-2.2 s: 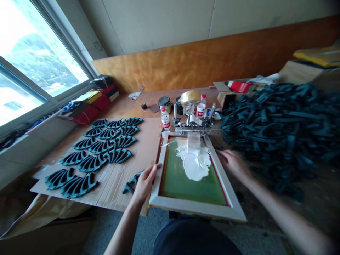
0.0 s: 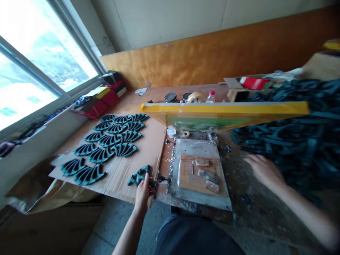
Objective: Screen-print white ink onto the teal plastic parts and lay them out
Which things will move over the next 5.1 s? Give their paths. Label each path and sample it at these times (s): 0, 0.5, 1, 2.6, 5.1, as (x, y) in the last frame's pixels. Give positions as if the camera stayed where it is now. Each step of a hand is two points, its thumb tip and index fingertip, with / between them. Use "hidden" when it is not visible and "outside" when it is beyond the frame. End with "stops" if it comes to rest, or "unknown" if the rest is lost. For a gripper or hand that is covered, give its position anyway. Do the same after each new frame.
hinged screen-printing frame with green mesh: (212, 117) (212, 117) (208, 139) (208, 143) (202, 120)
teal plastic part: hidden (215, 165) (202, 168) (201, 169) hidden
bunch of nested teal plastic parts: (140, 176) (140, 176) (140, 176) (140, 176) (118, 168)
right hand: (244, 169)/(232, 165) (224, 169)/(215, 160) (216, 163)/(210, 160) (218, 147)/(221, 148) unknown

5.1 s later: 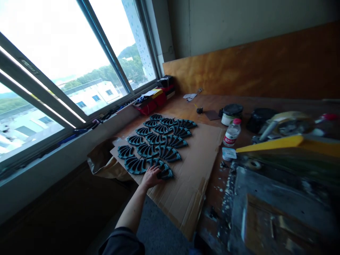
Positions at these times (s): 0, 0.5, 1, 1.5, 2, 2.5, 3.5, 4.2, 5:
hinged screen-printing frame with green mesh: (303, 156) (303, 156) (279, 227) (257, 219) (256, 218) (320, 183) (302, 155) (276, 230) (259, 222)
teal plastic part: hidden (296, 240) hidden hidden hidden (306, 246) (198, 186) (200, 189) (203, 192)
left hand: (162, 182)/(162, 172) (202, 161)/(200, 153) (240, 185)/(238, 183) (226, 201)/(218, 187) (232, 203)/(220, 188) (248, 151)/(253, 155) (199, 191)/(198, 191) (236, 191)/(235, 189) (228, 204)/(221, 192)

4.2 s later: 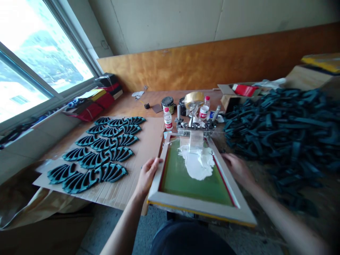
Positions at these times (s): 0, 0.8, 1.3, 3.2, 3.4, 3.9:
small ink-covered squeegee: (196, 140) (196, 176) (197, 138) (197, 138) (195, 149) (195, 170)
left hand: (158, 158)/(162, 158) (165, 171)/(163, 165) (155, 149)/(162, 152) (157, 153)/(163, 155) (164, 170)/(161, 162) (166, 172)/(163, 164)
right hand: (219, 157)/(218, 153) (203, 176)/(197, 177) (213, 136)/(213, 133) (218, 155)/(214, 152) (203, 150)/(203, 139) (202, 173)/(199, 177)

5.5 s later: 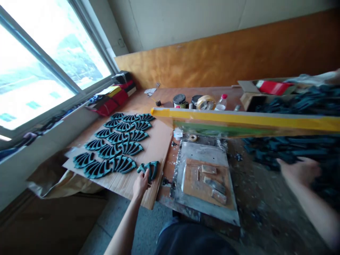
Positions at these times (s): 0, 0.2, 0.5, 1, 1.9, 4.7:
hinged screen-printing frame with green mesh: (228, 124) (228, 124) (228, 124) (206, 175) (199, 177) (203, 177)
small ink-covered squeegee: hidden hidden hidden (207, 141) (203, 189) hidden
teal plastic part: hidden hidden (216, 169) hidden hidden (135, 181)
left hand: (149, 169)/(151, 178) (145, 174)/(144, 181) unknown

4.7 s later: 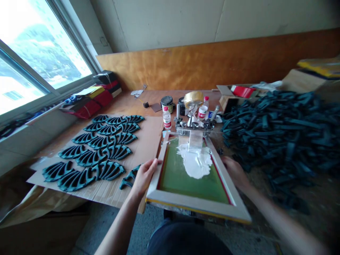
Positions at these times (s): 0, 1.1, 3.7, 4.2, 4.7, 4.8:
hinged screen-printing frame with green mesh: (192, 172) (189, 173) (198, 132) stops
small ink-covered squeegee: hidden (193, 150) hidden (199, 118) stops
bunch of nested teal plastic parts: hidden hidden (139, 131) (150, 121) stops
left hand: (157, 159)/(161, 158) (162, 170)/(159, 163) (147, 137)/(142, 134) (158, 124)/(155, 122) (153, 120)/(155, 121) (150, 119)/(155, 121)

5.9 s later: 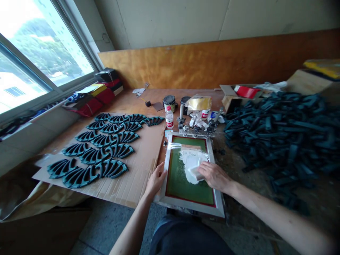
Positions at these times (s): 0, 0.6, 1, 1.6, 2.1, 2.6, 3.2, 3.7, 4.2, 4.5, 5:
hinged screen-printing frame with green mesh: (190, 171) (191, 171) (212, 144) (215, 123) (215, 123) (200, 167) (189, 172) (191, 172) (215, 125) (216, 122) (216, 122)
small ink-covered squeegee: (197, 172) (196, 160) (200, 125) (200, 125) (200, 125) (200, 125) (199, 178) (200, 160) hidden hidden hidden
teal plastic part: hidden hidden (198, 170) (161, 164) (150, 173) (149, 171) (148, 168) stops
teal plastic part: hidden hidden hidden hidden (221, 160) hidden hidden hidden (197, 170) (193, 165) hidden
left hand: (166, 171)/(164, 163) (167, 169)/(162, 163) (154, 129)/(164, 133) (168, 167)/(170, 173) (155, 154)/(152, 158) (157, 154)/(165, 157) (165, 174)/(163, 166) (165, 173)/(161, 164) (154, 122)/(165, 126) (187, 166)/(188, 171) unknown
right hand: (204, 171)/(201, 174) (196, 165)/(191, 159) (211, 158)/(215, 159) (229, 169)/(219, 164) (224, 162)/(224, 160) unknown

